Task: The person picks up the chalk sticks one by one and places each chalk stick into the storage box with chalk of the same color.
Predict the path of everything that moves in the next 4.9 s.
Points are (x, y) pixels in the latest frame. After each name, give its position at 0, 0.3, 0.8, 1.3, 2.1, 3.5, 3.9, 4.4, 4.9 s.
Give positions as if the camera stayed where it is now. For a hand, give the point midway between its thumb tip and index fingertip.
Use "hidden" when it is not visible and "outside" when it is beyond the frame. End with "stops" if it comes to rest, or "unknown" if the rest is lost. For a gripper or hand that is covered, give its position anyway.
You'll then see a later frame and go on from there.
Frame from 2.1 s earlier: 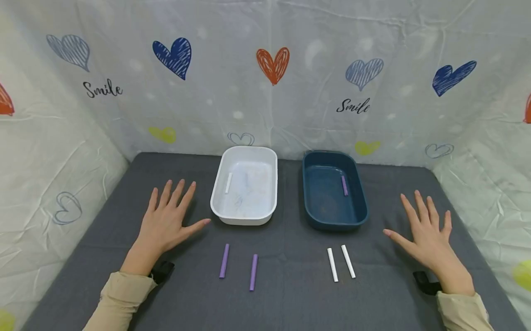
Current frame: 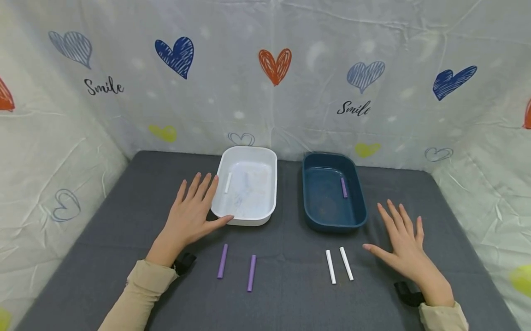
white chalk stick: (331, 267) (331, 267) (331, 267) (331, 267) (331, 267) (331, 267) (324, 263) (312, 259) (299, 257)
right hand: (352, 223) (347, 224) (338, 229) (331, 236) (321, 255) (308, 261) (301, 259) (289, 253) (279, 253)

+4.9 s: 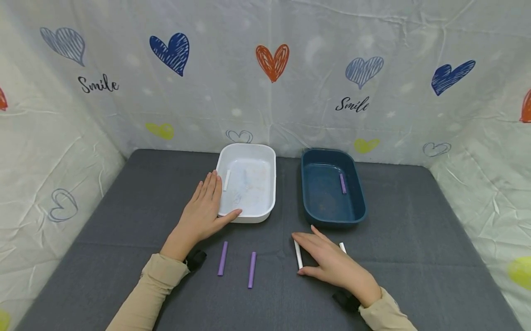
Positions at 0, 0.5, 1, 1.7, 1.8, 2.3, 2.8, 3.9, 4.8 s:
white chalk stick: (299, 255) (290, 251) (281, 239) (271, 221) (269, 218) (263, 201) (258, 183) (245, 169) (244, 177)
right hand: (278, 250) (271, 245) (262, 235) (253, 217) (252, 214) (245, 200) (242, 181) (229, 168) (229, 177)

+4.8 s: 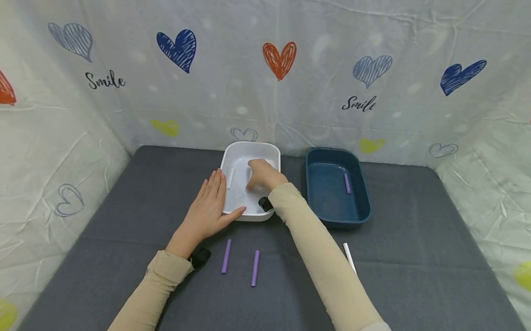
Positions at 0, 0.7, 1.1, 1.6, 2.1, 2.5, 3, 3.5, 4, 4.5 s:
right hand: (233, 175) (233, 177) (229, 170) (229, 163) (235, 164) (243, 168) (258, 181) (275, 196) (295, 218) (317, 240)

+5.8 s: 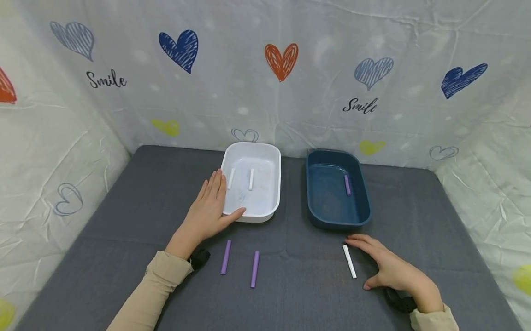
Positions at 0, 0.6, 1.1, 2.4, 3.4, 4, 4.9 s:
white chalk stick: (349, 261) (349, 261) (349, 262) (344, 262) (331, 251) (319, 244) (295, 224)
right hand: (334, 260) (333, 260) (329, 258) (322, 257) (311, 246) (300, 239) (279, 221)

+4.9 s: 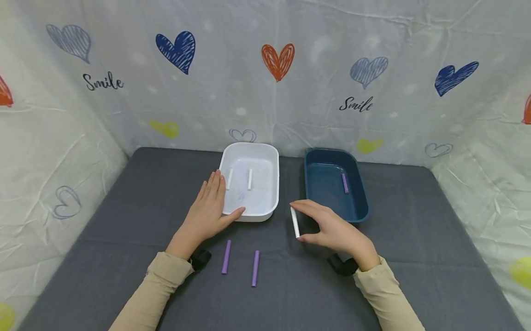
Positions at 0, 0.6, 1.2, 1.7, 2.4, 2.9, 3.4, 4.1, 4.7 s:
white chalk stick: (295, 222) (280, 203) (267, 185) (261, 177) (266, 173) (264, 177) hidden hidden hidden
right hand: (278, 219) (264, 201) (252, 183) (246, 174) (248, 172) (248, 174) (252, 179) stops

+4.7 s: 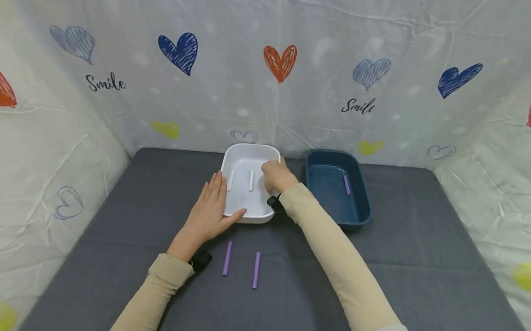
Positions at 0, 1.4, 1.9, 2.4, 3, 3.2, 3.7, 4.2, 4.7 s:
right hand: (254, 183) (253, 181) (268, 185) (289, 186) (324, 191) (334, 195) (336, 209) stops

